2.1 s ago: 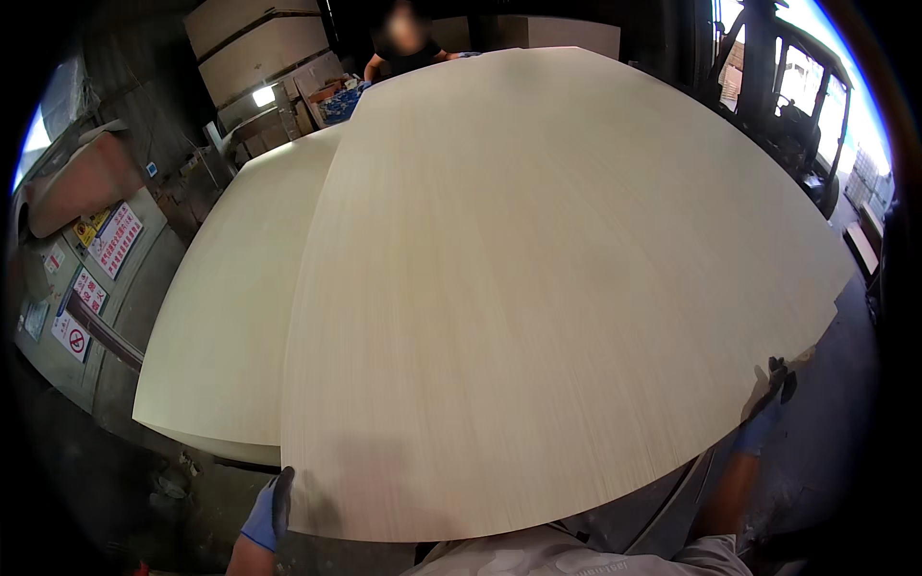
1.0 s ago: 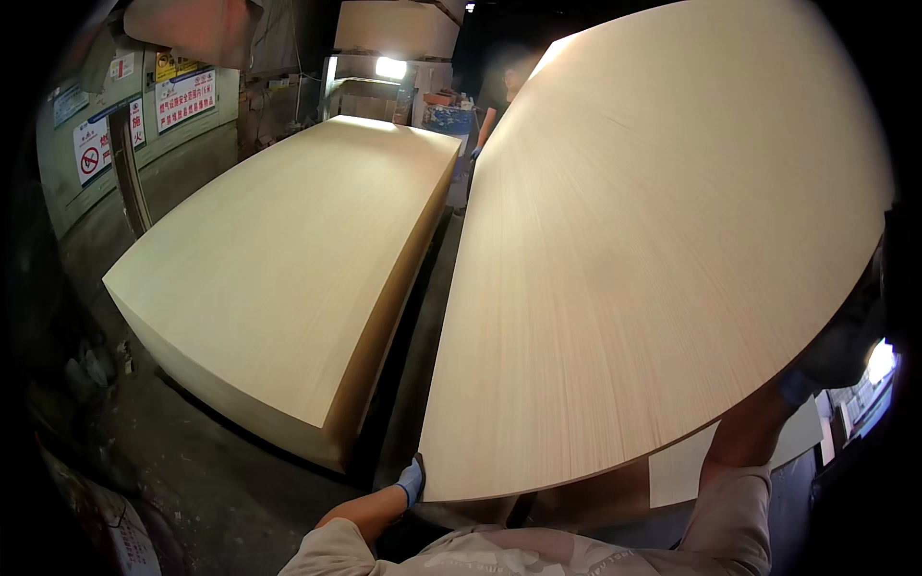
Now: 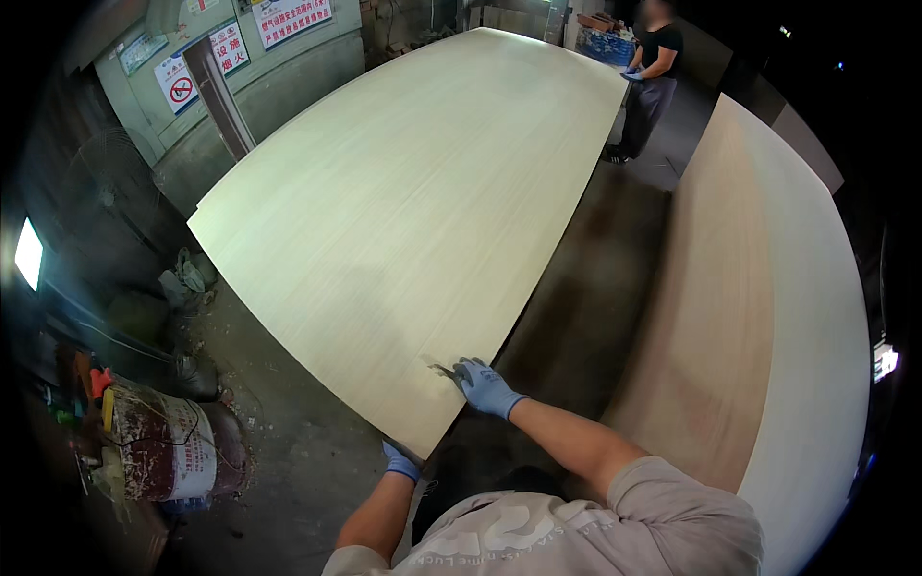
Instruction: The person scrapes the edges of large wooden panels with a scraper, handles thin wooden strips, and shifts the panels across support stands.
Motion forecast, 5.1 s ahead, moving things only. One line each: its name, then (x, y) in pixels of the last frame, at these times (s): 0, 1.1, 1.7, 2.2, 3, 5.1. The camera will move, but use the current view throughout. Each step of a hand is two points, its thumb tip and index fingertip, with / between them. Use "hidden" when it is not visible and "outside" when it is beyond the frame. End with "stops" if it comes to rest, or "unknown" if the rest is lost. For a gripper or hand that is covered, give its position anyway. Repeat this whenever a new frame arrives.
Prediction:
large pale wooden panel: (439, 187) (406, 198) (423, 215) (444, 171) stops
small metal scraper: (444, 370) (496, 316) (491, 324) (530, 382) (488, 475) (314, 413)
bundle of thin wooden strips: outside outside outside outside outside (395, 381)
right hand: (465, 379)/(461, 368) (496, 326)/(490, 330) (488, 337)/(485, 337) (527, 399)/(524, 393) (564, 567)/(563, 564) (490, 457)/(505, 446)

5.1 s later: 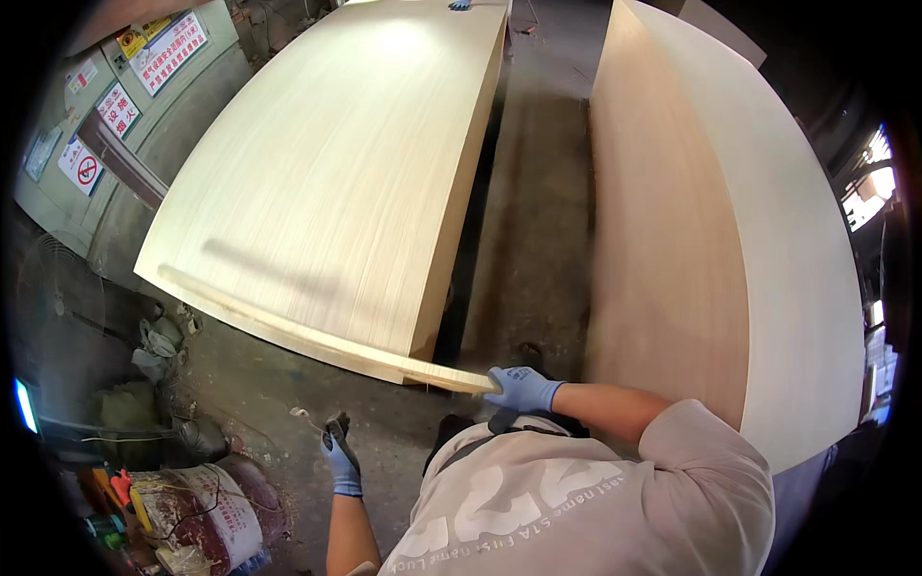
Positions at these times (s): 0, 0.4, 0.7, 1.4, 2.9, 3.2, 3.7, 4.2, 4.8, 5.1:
small metal scraper: (307, 419) (336, 354) (361, 310) (324, 228) (324, 182) (333, 293) (356, 317) (373, 161) (376, 162) (373, 156)
bundle of thin wooden strips: (360, 353) (449, 221) (557, 102) (515, 68) (322, 126) (303, 230) (391, 197) (525, 86) (544, 104) (576, 126)
left hand: (331, 420)/(337, 413) (363, 350)/(361, 349) (388, 308)/(385, 314) (339, 231)/(340, 229) (338, 182)/(331, 186) (339, 270)/(341, 269) (370, 298)/(377, 300) (392, 164)/(393, 166) (385, 165)/(374, 165) (383, 158)/(374, 164)
right hand: (486, 396)/(496, 381) (532, 276)/(542, 271) (581, 147)/(589, 162) (548, 141)/(548, 132) (396, 145)/(380, 136) (439, 209)/(411, 212) (477, 237)/(456, 235) (575, 148)/(578, 141) (554, 151)/(556, 156) (572, 200)/(576, 210)

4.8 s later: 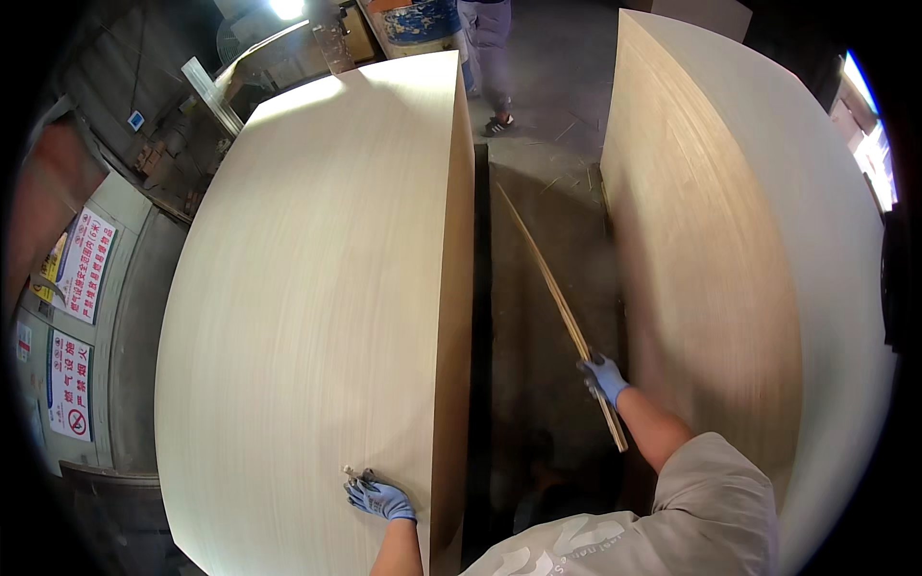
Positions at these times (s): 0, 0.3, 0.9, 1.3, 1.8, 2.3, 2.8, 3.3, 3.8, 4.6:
small metal scraper: (353, 474) (345, 471) (462, 280) (472, 280) (578, 142) (746, 126) (756, 128) (717, 105) (748, 135) (708, 93)
bundle of thin wooden strips: (565, 314) (621, 395) (785, 163) (814, 136) (742, 76) (849, 158) (879, 237) hidden hidden (741, 137)
left hand: (365, 479)/(352, 474) (359, 475)/(352, 476) (469, 302)/(476, 303) (481, 293)/(487, 297) (594, 162)/(596, 163) (741, 139)/(738, 137) (748, 137)/(744, 139) (720, 122)/(716, 128) (752, 161)/(750, 163) (724, 120)/(726, 122)
right hand: (584, 361)/(587, 354) (615, 459)/(620, 458) (758, 286)/(766, 266) (807, 187)/(816, 191) (749, 132)/(748, 117) (842, 183)/(844, 189) (870, 327)/(875, 330) unknown

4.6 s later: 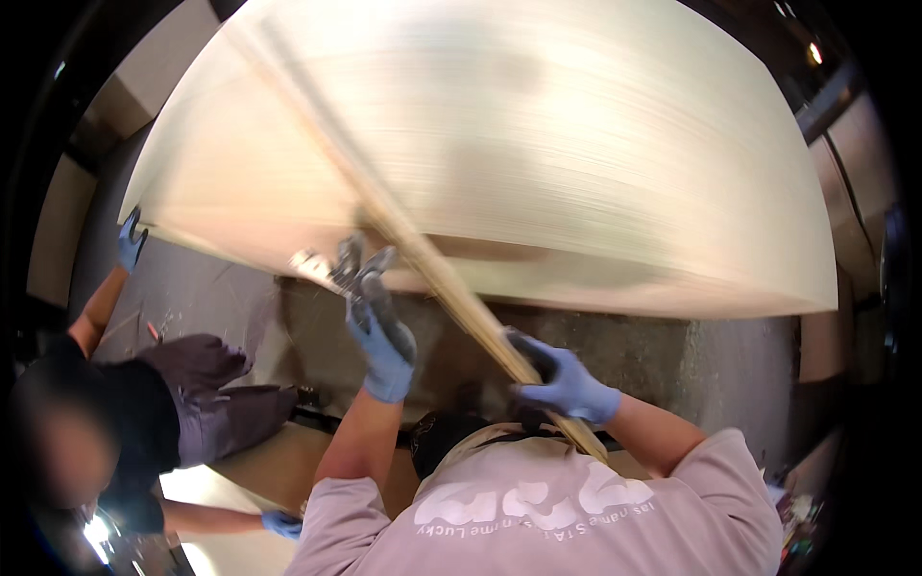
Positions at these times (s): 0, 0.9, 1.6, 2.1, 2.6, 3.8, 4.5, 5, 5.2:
large pale wooden panel: (490, 130) (490, 130) (490, 130) (490, 130) (490, 130) (828, 210) (833, 221) (829, 247) (833, 269)
small metal scraper: (320, 271) (752, 195) (821, 269) (816, 265) (840, 280) (825, 246) (821, 244) (820, 234) (828, 274)
bundle of thin wooden strips: (425, 259) (796, 390) (812, 361) (760, 251) (803, 260) stops
left hand: (386, 280)/(375, 251) (749, 220)/(744, 221) (817, 280)/(816, 280) (818, 276)/(816, 267) (839, 297)/(836, 290) (827, 308)/(825, 311) (820, 302)/(812, 298) (819, 301)/(813, 305) (813, 342)/(808, 338)
right hand: (520, 391)/(515, 335) (782, 423)/(786, 415) (818, 366)/(812, 366) (767, 248)/(760, 255) (820, 253)/(810, 251) (824, 257)/(826, 252) (821, 251)/(822, 250) (818, 245)/(816, 243) (827, 283)/(825, 281)

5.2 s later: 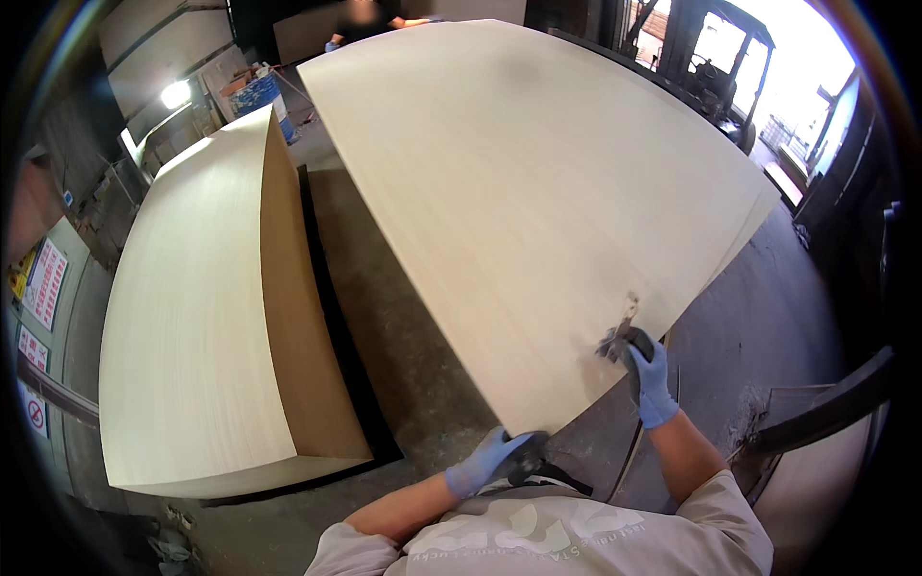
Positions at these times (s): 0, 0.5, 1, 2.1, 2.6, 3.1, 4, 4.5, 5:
large pale wooden panel: (533, 166) (498, 197) (487, 201) (485, 206) (516, 192) (516, 199) (530, 195) (494, 115) (160, 299)
small metal scraper: (628, 315) (747, 236) (750, 248) (752, 255) (754, 256) (748, 252) (782, 246) (577, 301) (75, 355)
left hand: (529, 439)/(536, 439) (324, 484)/(329, 480) (278, 468)/(277, 477) (287, 481)/(289, 487) (280, 454)/(285, 462) (268, 454)/(275, 457) (332, 466)/(338, 472) (455, 429)/(446, 425) (362, 413)/(378, 404)
right hand: (624, 342)/(618, 330) (743, 242)/(740, 239) (736, 260)/(734, 250) (735, 263)/(737, 253) (733, 264)/(737, 255) (733, 261)/(732, 256) (755, 247)/(767, 232) unknown

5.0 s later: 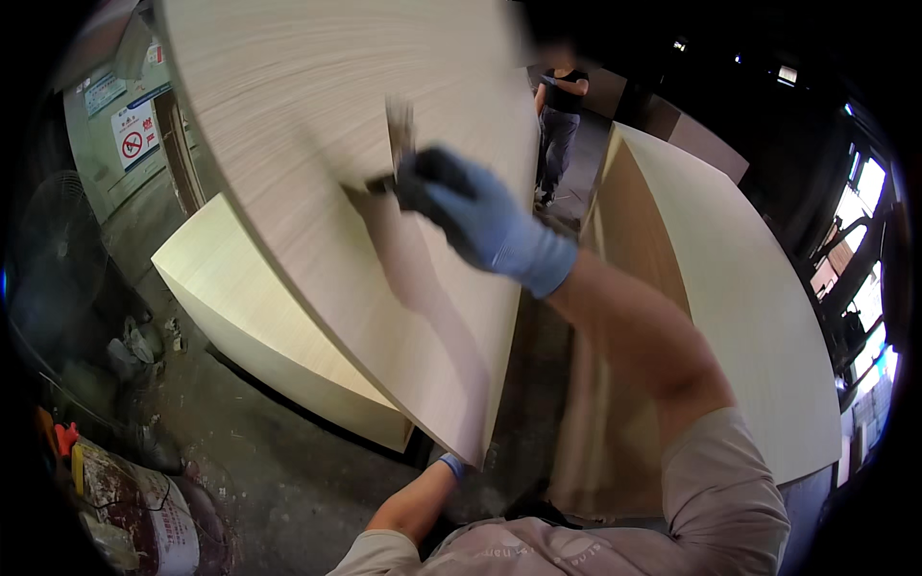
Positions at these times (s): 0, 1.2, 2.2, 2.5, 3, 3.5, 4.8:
large pale wooden panel: (396, 187) (354, 272) (409, 195) stops
large pale wooden panel: (742, 274) (742, 274) (742, 274) (742, 274) (742, 274) (807, 354) (817, 352)
small metal scraper: (401, 137) (505, 282) (478, 339) (701, 330) (776, 465) (797, 482) (748, 443)
left hand: (489, 418)/(502, 421) (396, 411)/(379, 398) (428, 390)/(414, 362) (423, 413)/(423, 382) (580, 461)/(588, 438) (733, 489)/(745, 475) (656, 455)/(655, 456)
right hand: (427, 199)/(420, 191) (496, 294)/(494, 291) (487, 357)/(481, 359) (695, 348)/(691, 354) (770, 483)/(770, 476) (786, 478)/(787, 472) (741, 460)/(746, 453)

